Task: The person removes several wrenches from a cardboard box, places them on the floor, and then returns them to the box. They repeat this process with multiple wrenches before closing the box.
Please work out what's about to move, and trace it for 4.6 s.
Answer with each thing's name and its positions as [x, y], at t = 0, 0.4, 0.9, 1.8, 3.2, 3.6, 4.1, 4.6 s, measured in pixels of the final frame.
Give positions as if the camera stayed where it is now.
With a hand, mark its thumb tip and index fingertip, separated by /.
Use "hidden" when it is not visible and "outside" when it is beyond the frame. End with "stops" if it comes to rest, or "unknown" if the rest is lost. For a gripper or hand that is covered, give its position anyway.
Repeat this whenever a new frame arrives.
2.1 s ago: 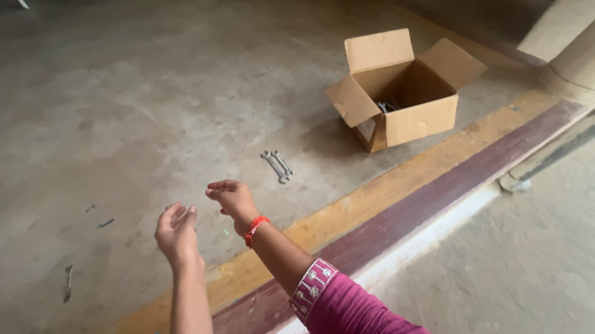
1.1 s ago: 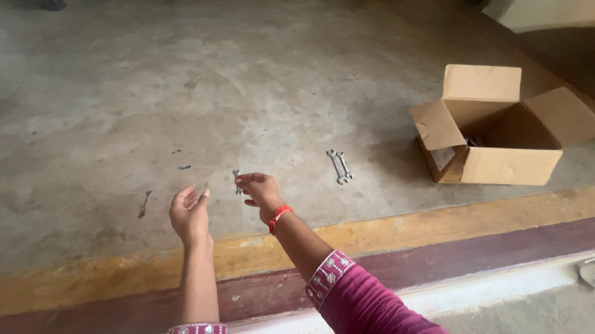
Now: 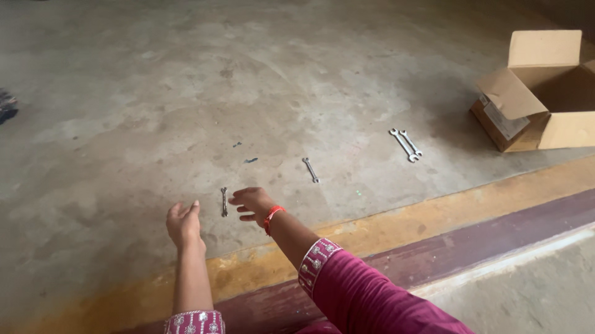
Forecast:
small thin steel wrench: [224, 201] [224, 201] [227, 200] [235, 205] [263, 201] [326, 191] [381, 180] [390, 163]
left hand: [196, 203]/[183, 203] [217, 206]/[207, 206] [216, 199]/[223, 212] [231, 209]/[232, 215] [263, 209]/[262, 205] [325, 202]/[323, 196] [380, 193]/[378, 187] [388, 174]/[386, 168]
right hand: [229, 200]/[233, 195] [224, 216]/[231, 203] [229, 211]/[229, 210] [231, 213]/[232, 216] [269, 216]/[265, 205] [335, 205]/[329, 196] [385, 192]/[377, 184] [393, 176]/[385, 168]

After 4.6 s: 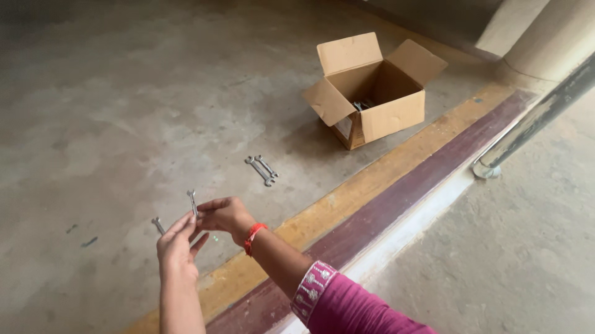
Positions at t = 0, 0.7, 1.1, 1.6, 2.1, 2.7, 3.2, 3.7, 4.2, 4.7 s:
small thin steel wrench: [194, 206] [282, 155] [323, 134] [345, 103] [361, 83] [377, 80] hidden hidden hidden hidden
left hand: [192, 219]/[195, 212] [284, 162]/[281, 160] [324, 143]/[321, 140] [344, 110]/[343, 108] [364, 90]/[363, 90] [366, 95]/[359, 87] [362, 106]/[351, 103] [365, 111]/[351, 106] stops
right hand: [202, 218]/[199, 210] [292, 162]/[286, 159] [332, 140]/[325, 140] [352, 111]/[345, 109] [366, 96]/[362, 94] [381, 86]/[378, 83] [374, 104]/[379, 106] [365, 110]/[366, 111] [369, 112]/[360, 104] [369, 112]/[366, 114]

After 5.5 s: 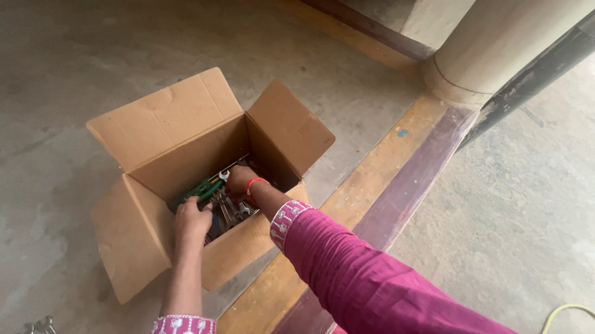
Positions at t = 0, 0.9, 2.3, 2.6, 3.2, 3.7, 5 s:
left hand: [210, 204]/[196, 197] [207, 204]/[196, 196] outside outside outside outside outside
right hand: [229, 194]/[228, 190] [227, 183]/[223, 181] outside outside outside outside outside

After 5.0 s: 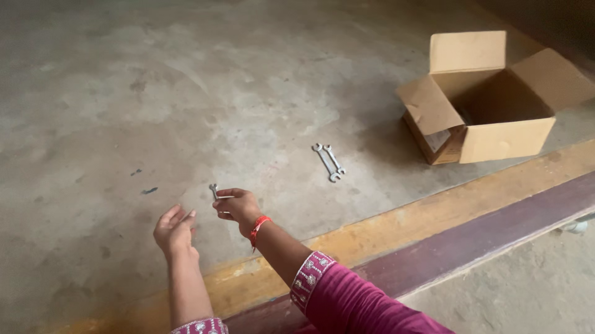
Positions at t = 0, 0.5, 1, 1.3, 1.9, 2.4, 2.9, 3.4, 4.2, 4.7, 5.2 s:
small silver open-end wrench: [217, 197] [217, 197] [217, 197] [223, 200] [229, 206] [238, 216] [241, 205] [284, 192] [397, 144] [444, 128] [490, 104]
left hand: [194, 214]/[180, 207] [219, 217]/[207, 214] [221, 222]/[212, 217] [227, 221]/[217, 215] [227, 221]/[229, 218] [237, 231]/[239, 229] [239, 226]/[242, 218] [281, 210]/[281, 201] [390, 165]/[387, 157] [433, 145]/[430, 140] [479, 115]/[477, 114]
right hand: [215, 204]/[216, 195] [225, 215]/[230, 204] [233, 221]/[236, 209] [230, 221]/[229, 212] [235, 213]/[232, 214] [243, 221]/[239, 218] [247, 217]/[243, 210] [287, 207]/[284, 201] [400, 162]/[389, 156] [442, 146]/[434, 139] [482, 118]/[475, 115]

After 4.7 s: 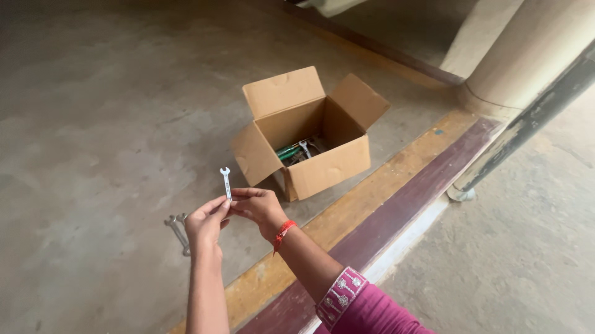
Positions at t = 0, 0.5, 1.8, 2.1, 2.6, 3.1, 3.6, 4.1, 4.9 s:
small silver open-end wrench: [227, 185] [278, 144] hidden hidden hidden hidden hidden hidden hidden
left hand: [227, 203]/[227, 196] [277, 154]/[278, 152] [297, 149]/[293, 147] [296, 153]/[291, 152] [287, 160]/[283, 162] [284, 159]/[281, 161] [285, 163]/[280, 165] [286, 163]/[280, 165] [285, 142]/[277, 139]
right hand: [235, 201]/[232, 194] [283, 155]/[280, 152] [322, 147]/[325, 149] [318, 154]/[322, 153] [299, 158]/[297, 160] [301, 147]/[297, 146] [291, 157]/[287, 155] [288, 158]/[285, 154] [292, 136]/[289, 134]

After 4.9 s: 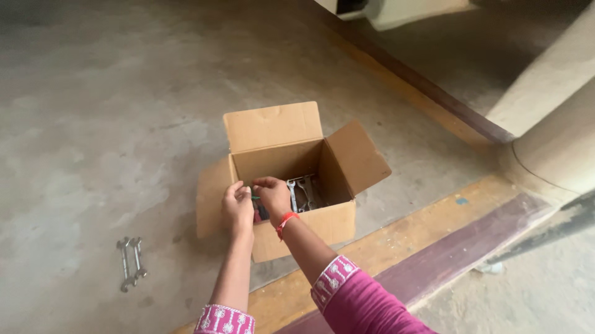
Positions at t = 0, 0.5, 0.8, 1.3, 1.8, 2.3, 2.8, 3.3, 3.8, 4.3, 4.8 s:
medium silver open-end wrench: [138, 258] [138, 258] [138, 258] [138, 258] [138, 258] [138, 258] [139, 257] [144, 258] [146, 264] [138, 270] [122, 281]
left hand: [247, 190]/[241, 184] [166, 222]/[157, 214] [87, 254]/[79, 250] [67, 278]/[66, 273] [113, 259]/[113, 255] [128, 255]/[137, 259] [130, 253]/[142, 261] [142, 252]/[150, 263] [152, 264]/[157, 267] [141, 278]/[138, 269] [128, 294]/[126, 278]
right hand: [255, 186]/[254, 181] [184, 211]/[186, 199] [131, 244]/[139, 234] [91, 275]/[103, 264] [123, 261]/[144, 251] [138, 266]/[157, 256] [141, 269]/[147, 261] [145, 273]/[150, 262] [142, 284]/[149, 278] [139, 288]/[139, 275] [121, 312]/[122, 290]

